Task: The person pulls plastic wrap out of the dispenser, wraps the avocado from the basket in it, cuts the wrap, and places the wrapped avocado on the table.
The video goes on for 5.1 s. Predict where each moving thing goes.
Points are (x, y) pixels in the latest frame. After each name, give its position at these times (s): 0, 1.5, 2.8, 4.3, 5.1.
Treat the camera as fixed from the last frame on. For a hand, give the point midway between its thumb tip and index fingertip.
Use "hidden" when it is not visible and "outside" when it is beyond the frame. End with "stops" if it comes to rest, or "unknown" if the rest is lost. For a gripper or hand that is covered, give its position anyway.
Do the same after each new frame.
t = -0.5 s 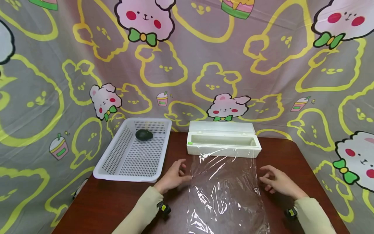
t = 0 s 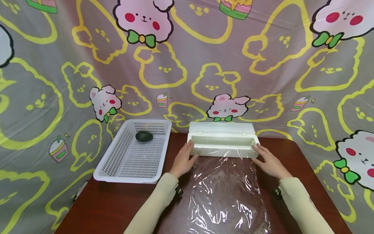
left hand: (196, 149) (193, 149) (195, 148) (146, 115) (143, 131)

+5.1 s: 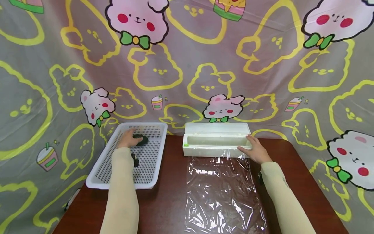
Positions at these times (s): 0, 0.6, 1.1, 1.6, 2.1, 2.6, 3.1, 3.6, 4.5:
dark green avocado: (141, 140) (143, 142) (146, 144) (146, 144) (147, 144) (149, 139) (156, 137) (165, 139) (187, 154)
left hand: (138, 134) (141, 141) (144, 145) (143, 145) (144, 145) (147, 140) (156, 136) (165, 139) (187, 154)

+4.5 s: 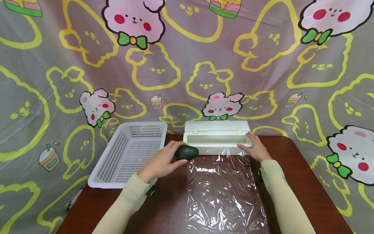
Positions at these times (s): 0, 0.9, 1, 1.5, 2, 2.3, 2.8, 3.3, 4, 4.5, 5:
dark green avocado: (186, 153) (210, 174) (212, 176) (221, 185) (223, 189) (221, 191) stops
left hand: (187, 153) (211, 174) (214, 176) (223, 185) (224, 190) (223, 192) (223, 194) (222, 193) stops

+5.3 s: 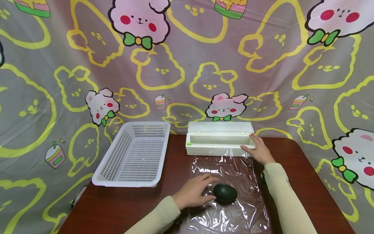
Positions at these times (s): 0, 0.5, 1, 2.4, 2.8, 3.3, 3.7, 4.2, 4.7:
clear plastic wrap sheet: (227, 192) (227, 192) (226, 192) (225, 189) (224, 184) (224, 179) (223, 177) stops
dark green avocado: (225, 193) (225, 193) (225, 193) (225, 193) (225, 193) (225, 193) (225, 190) (226, 185) (229, 176)
left hand: (218, 190) (202, 201) (193, 223) (192, 215) (192, 202) (192, 188) (192, 181) (192, 175) (192, 173)
right hand: (246, 141) (249, 142) (250, 184) (260, 228) (260, 214) (256, 191) (253, 183) (251, 179) (250, 177)

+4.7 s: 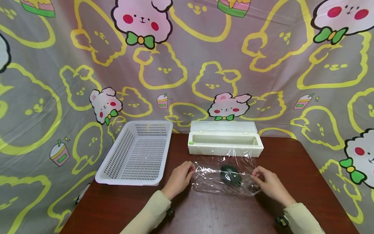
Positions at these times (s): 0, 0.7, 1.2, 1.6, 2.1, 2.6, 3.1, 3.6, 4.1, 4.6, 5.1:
clear plastic wrap sheet: (225, 175) (225, 174) (225, 173) (225, 173) (223, 173) (224, 171) (224, 168) stops
left hand: (194, 172) (194, 167) (195, 167) (198, 169) (198, 169) (204, 171) (222, 182) (221, 180) stops
right hand: (252, 177) (253, 170) (250, 174) (247, 174) (227, 179) stops

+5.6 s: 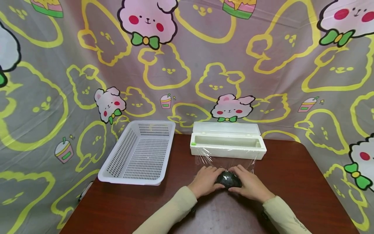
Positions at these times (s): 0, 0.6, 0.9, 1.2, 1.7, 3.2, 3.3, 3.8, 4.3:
dark green avocado: (228, 180) (228, 178) (229, 177) (228, 176) (228, 174) (228, 170) stops
left hand: (225, 178) (226, 177) (225, 175) (225, 176) (225, 173) (224, 169) stops
right hand: (228, 181) (228, 179) (228, 178) (228, 177) (229, 175) (228, 171) (228, 171) (228, 169) (229, 168)

